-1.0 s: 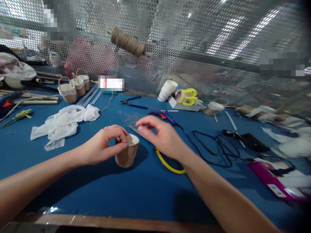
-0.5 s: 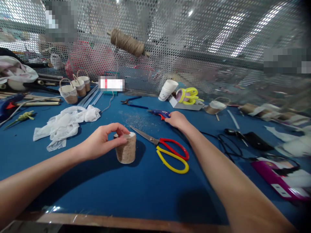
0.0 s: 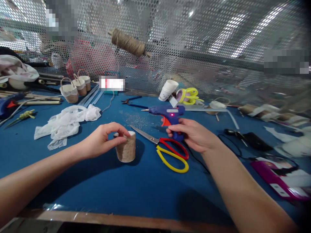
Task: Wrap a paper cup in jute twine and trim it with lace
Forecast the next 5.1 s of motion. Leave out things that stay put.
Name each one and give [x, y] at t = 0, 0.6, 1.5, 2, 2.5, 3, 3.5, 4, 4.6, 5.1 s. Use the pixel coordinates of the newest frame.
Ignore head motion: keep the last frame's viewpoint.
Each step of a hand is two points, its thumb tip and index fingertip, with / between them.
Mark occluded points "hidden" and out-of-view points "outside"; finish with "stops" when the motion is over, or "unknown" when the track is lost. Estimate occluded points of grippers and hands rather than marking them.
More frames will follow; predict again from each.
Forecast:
blue hot glue gun: [170, 115] [168, 149] [168, 156] [167, 155] [167, 155] [168, 152] [166, 155] [166, 156] [168, 154] [165, 157]
left hand: [125, 138]/[128, 137] [126, 138]/[122, 135] [126, 140]/[122, 138] stops
right hand: [166, 127]/[167, 127] [157, 156]/[153, 154] [156, 159]/[156, 161] [156, 157]/[157, 160] [155, 160]/[156, 161] [158, 154]/[157, 158] [156, 158]/[157, 161] [154, 158]/[156, 163] [157, 156]/[155, 160] [154, 158]/[154, 161]

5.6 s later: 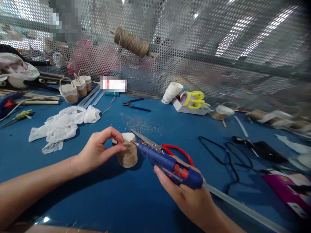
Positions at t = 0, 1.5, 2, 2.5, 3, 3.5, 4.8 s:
blue hot glue gun: [171, 166] [172, 164] [175, 156] [169, 120] [163, 126] stops
left hand: [124, 147]/[120, 144] [124, 146]/[119, 143] [125, 146]/[120, 143] [125, 147]/[120, 143] [126, 148]/[121, 148] [127, 152]/[121, 149] [129, 152]/[124, 128]
right hand: [158, 167]/[156, 169] [161, 166]/[158, 169] [160, 159]/[159, 160] [165, 121]/[167, 130] [143, 139]/[143, 141] [134, 143]/[133, 146] [137, 141]/[135, 144]

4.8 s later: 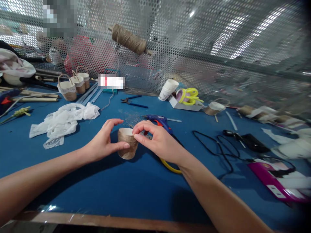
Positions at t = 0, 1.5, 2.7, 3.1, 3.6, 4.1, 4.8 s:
left hand: [128, 145]/[124, 123] [132, 150]/[123, 125] [132, 147]/[122, 123] [131, 144]/[121, 122] [134, 150]/[121, 121] [136, 153]/[136, 140] [131, 149]/[134, 146]
right hand: [136, 134]/[134, 137] [135, 132]/[134, 138] [136, 131]/[133, 133] [141, 128]/[136, 130] [136, 133]/[137, 140] [137, 137]/[136, 142] [150, 124]/[147, 133]

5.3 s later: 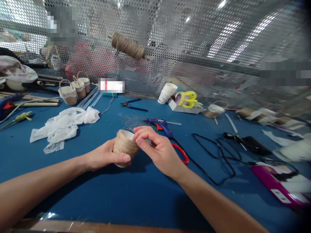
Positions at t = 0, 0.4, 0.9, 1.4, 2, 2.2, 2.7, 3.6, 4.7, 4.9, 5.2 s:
jute-wrapped paper cup: [126, 148] [126, 147] [126, 148] [126, 148] [126, 148] [127, 148] [128, 149] [125, 148] [124, 142] [124, 142] [127, 138]
left hand: [131, 157]/[132, 149] [131, 155]/[134, 149] [134, 157]/[134, 148] [135, 158]/[134, 147] [135, 157]/[133, 148] [135, 157]/[134, 148] [130, 146]/[134, 156] [135, 155]/[132, 145] [125, 143]/[122, 128] [111, 120]/[107, 130] [120, 131]/[116, 135]
right hand: [137, 139]/[138, 146] [142, 133]/[136, 142] [140, 134]/[136, 144] [137, 136]/[134, 142] [135, 140]/[137, 147] [142, 135]/[133, 141] [145, 130]/[135, 135] [137, 140]/[136, 143] [134, 142]/[135, 147] [136, 139]/[137, 145] [137, 136]/[137, 141]

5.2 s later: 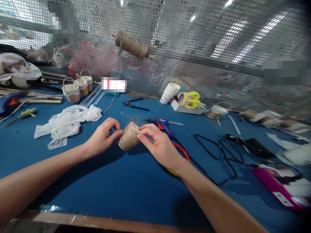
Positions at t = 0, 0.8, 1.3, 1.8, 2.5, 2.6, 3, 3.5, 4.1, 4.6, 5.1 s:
jute-wrapped paper cup: [129, 137] [121, 121] [126, 112] [132, 111] stops
blue hot glue gun: [163, 124] [162, 124] [175, 116] stops
scissors with red and yellow handles: [173, 148] [173, 148] [173, 148] [176, 137] stops
white lace strip: [68, 122] [68, 122] [68, 122] [68, 122] [71, 125] [66, 111] [71, 116] [75, 114] [75, 120] [72, 119] [72, 120]
left hand: [122, 129]/[119, 133] [123, 129]/[117, 115] [129, 120]/[122, 107] [135, 119]/[128, 107] [111, 111]/[103, 117] [124, 116]/[117, 125] [110, 126]/[112, 125] [112, 126]/[104, 130] [116, 144]/[117, 148] [124, 151]/[124, 142] [56, 142]/[54, 146]
right hand: [140, 135]/[140, 140] [164, 129]/[166, 127] [166, 125]/[168, 123] [165, 135]/[166, 136] [137, 137]/[135, 133] [127, 139]/[125, 129] [138, 143]/[137, 139] [149, 135]/[153, 140] [133, 157]/[134, 149] [141, 142]/[139, 147] [96, 121]/[91, 107]

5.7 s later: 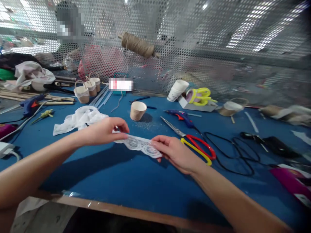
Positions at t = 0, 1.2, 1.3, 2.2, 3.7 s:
jute-wrapped paper cup: [138, 111] [138, 111] [138, 111] [146, 134] [145, 159]
white lace strip: [92, 120] [95, 123] [95, 123] [96, 119] [102, 124]
left hand: [128, 139]/[127, 137] [134, 118]/[128, 119] [133, 116]/[127, 118] [135, 120]/[128, 122] [139, 147]/[133, 148]
right hand: [149, 142]/[149, 146] [148, 116]/[150, 117] [147, 114]/[148, 113] [158, 131]/[157, 132] [162, 148]/[164, 149]

